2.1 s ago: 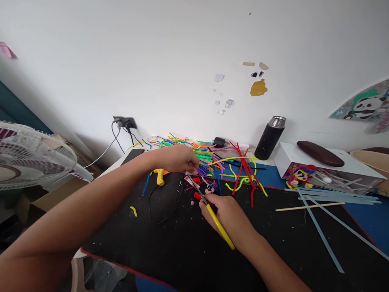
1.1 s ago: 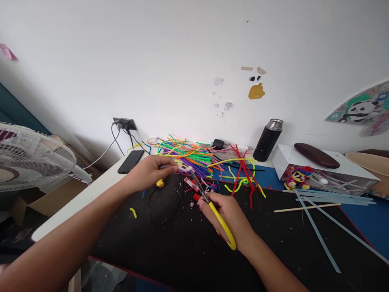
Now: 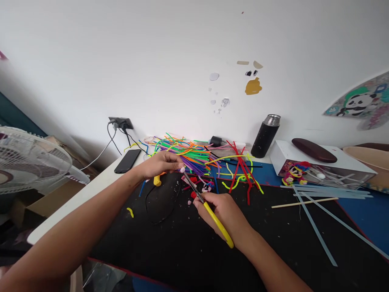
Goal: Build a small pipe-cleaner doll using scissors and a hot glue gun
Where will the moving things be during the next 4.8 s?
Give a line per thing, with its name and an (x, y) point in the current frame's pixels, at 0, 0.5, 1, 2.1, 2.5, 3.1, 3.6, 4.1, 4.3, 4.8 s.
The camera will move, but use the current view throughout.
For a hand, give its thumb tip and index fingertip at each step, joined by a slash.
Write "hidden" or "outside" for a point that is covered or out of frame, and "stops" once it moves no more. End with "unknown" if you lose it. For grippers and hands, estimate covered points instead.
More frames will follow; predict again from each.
scissors with yellow and red handles: (208, 208) (208, 206) (208, 206) (206, 216) (207, 193) (249, 226) (248, 231) (222, 249) stops
long pale pink pipe cleaner: (182, 170) (180, 171) (181, 172) (149, 171) (180, 173) (183, 180) (188, 186) (192, 190) (195, 196) (195, 197)
left hand: (185, 167)/(181, 172) (181, 175)/(181, 182) (183, 178)/(185, 173) (171, 151)/(167, 156) (185, 172)/(183, 177) (190, 177)/(191, 181) (194, 187)/(197, 187) (197, 193)/(204, 182) (198, 198)/(208, 185) (197, 197)/(196, 206)
right hand: (195, 202)/(194, 210) (194, 200)/(192, 206) (194, 200)/(192, 205) (190, 208)/(192, 224) (203, 182)/(200, 193) (234, 208)/(247, 230) (251, 225)/(255, 224) (205, 194)/(207, 197) (196, 195)/(198, 197) (198, 190)/(200, 196)

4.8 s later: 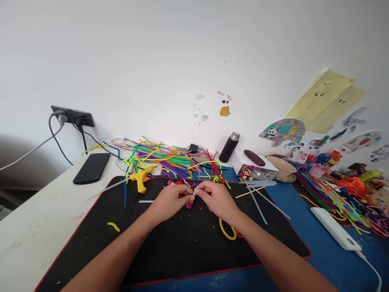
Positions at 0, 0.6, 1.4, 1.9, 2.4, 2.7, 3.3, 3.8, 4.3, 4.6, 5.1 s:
scissors with yellow and red handles: (227, 225) (227, 225) (228, 214) (235, 217) (222, 224) (223, 231) stops
long pale pink pipe cleaner: (191, 196) (190, 188) (190, 185) (190, 185) (175, 169) (171, 166) (173, 167) (173, 166) (172, 166) (177, 169) (184, 174)
small pink doll body piece: (178, 186) (178, 186) (178, 186) (178, 186) (178, 186) (178, 186) (176, 183) (175, 181) (173, 181) (183, 184) (201, 183)
left hand: (195, 196)/(193, 204) (196, 191)/(192, 198) (197, 189)/(191, 196) (196, 188)/(191, 195) (183, 172)/(177, 176) (178, 169)/(173, 170) (179, 170)/(175, 172) (178, 168)/(173, 172) (176, 169)/(174, 173) (180, 173)/(178, 177) (187, 177)/(184, 182)
right hand: (195, 190)/(195, 195) (215, 198)/(216, 200) (230, 219)/(229, 216) (228, 216)/(231, 215) (224, 214)/(223, 220) (200, 196)/(201, 199) (175, 186)/(177, 187) (176, 187)/(181, 187) (172, 186)/(176, 184) (181, 186)/(184, 187) (202, 171)/(200, 180)

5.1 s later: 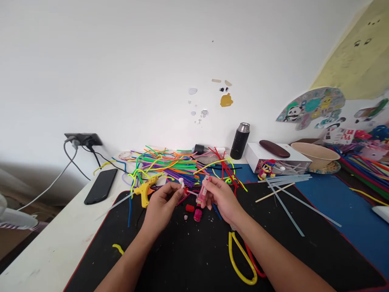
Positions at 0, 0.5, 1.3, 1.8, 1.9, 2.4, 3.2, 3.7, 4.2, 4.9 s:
long pale pink pipe cleaner: (182, 185) (187, 187) (191, 190) (186, 190) (188, 191) (178, 230) (184, 233) (185, 230) (186, 227) (194, 197)
small pink doll body piece: (202, 194) (214, 191) (215, 200) (205, 199) (205, 199) (203, 198) (205, 201) (207, 200) (209, 198) hidden
left hand: (185, 189)/(184, 193) (188, 191)/(188, 194) (191, 195)/(192, 196) (189, 191)/(191, 196) (191, 193)/(192, 197) (198, 195)/(195, 198) (207, 203)/(200, 207) (207, 206)/(202, 207) (207, 206)/(201, 211) (201, 198)/(195, 204)
right hand: (201, 179)/(203, 189) (205, 182)/(200, 189) (207, 187)/(203, 201) (200, 194)/(199, 208) (199, 196)/(200, 209) (195, 198)/(202, 213) (195, 202)/(199, 218) (196, 202)/(203, 216) (198, 199)/(202, 214) (196, 196)/(199, 212)

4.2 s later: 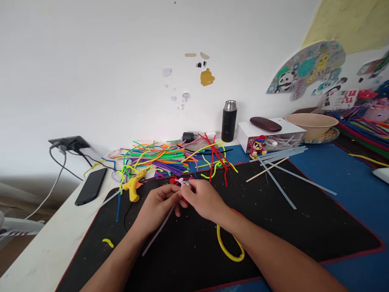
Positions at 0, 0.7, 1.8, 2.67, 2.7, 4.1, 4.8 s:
long pale pink pipe cleaner: (168, 216) (176, 185) (177, 187) (159, 217) (159, 217) (167, 222) (170, 224)
left hand: (188, 192)/(185, 198) (181, 185)/(180, 192) (179, 185)/(177, 194) (172, 182)/(171, 191) (172, 183)/(171, 191) (173, 185)/(175, 191) (177, 187)/(178, 196)
right hand: (181, 187)/(186, 200) (177, 184)/(183, 199) (182, 187)/(185, 204) (173, 187)/(184, 194) (173, 187)/(184, 193) (179, 178)/(185, 185) (177, 184)/(183, 201)

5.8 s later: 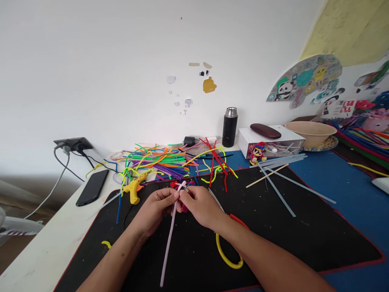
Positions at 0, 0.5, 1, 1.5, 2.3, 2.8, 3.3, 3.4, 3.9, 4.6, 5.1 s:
long pale pink pipe cleaner: (171, 225) (167, 225) (160, 216) (149, 224) (167, 211) (167, 211) (167, 211) (167, 211) (141, 207) (134, 210) (140, 214)
small pink doll body piece: hidden hidden (189, 182) (189, 181) (184, 183) (182, 185) (182, 185) (182, 186) (180, 187) (153, 192) (153, 209)
left hand: (182, 192)/(180, 205) (179, 192)/(178, 201) (172, 187)/(171, 188) (172, 191)/(169, 201) (163, 210)/(163, 216) (162, 211)/(162, 217) (164, 210)/(162, 217) (163, 210)/(162, 217) (158, 182)/(154, 192) (139, 175)/(145, 180) (145, 178)/(150, 182)
right hand: (180, 192)/(181, 210) (178, 187)/(181, 201) (184, 177)/(194, 190) (185, 176)/(193, 189) (182, 179)/(191, 191) (180, 181)/(189, 192) (179, 182)/(188, 193) (179, 182)/(188, 193) (179, 185)/(184, 196) (153, 197)/(165, 194) (184, 202)/(194, 202)

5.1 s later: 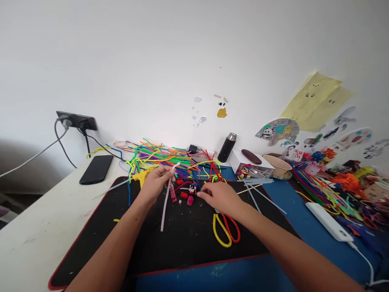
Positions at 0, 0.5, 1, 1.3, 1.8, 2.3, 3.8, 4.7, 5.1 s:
scissors with yellow and red handles: (223, 221) (220, 219) (228, 220) (232, 225) (212, 205) (208, 211) (205, 209) stops
long pale pink pipe cleaner: (167, 195) (171, 197) (171, 197) (171, 199) (171, 199) (169, 198) (172, 205) (162, 212) (161, 212)
left hand: (179, 169)/(174, 174) (182, 172)/(177, 176) (183, 173)/(178, 177) (183, 174)/(178, 178) (183, 174)/(177, 179) (182, 173)/(178, 178) (189, 184)/(186, 188) (185, 190)/(183, 194) (185, 189)/(183, 193)
right hand: (198, 194)/(202, 196) (225, 231)/(220, 220) (226, 223)/(226, 222) (226, 222)/(228, 224) (218, 198)/(206, 205) (209, 202)/(194, 204) (196, 204)/(192, 203) (196, 204)/(191, 208) (198, 200)/(192, 208)

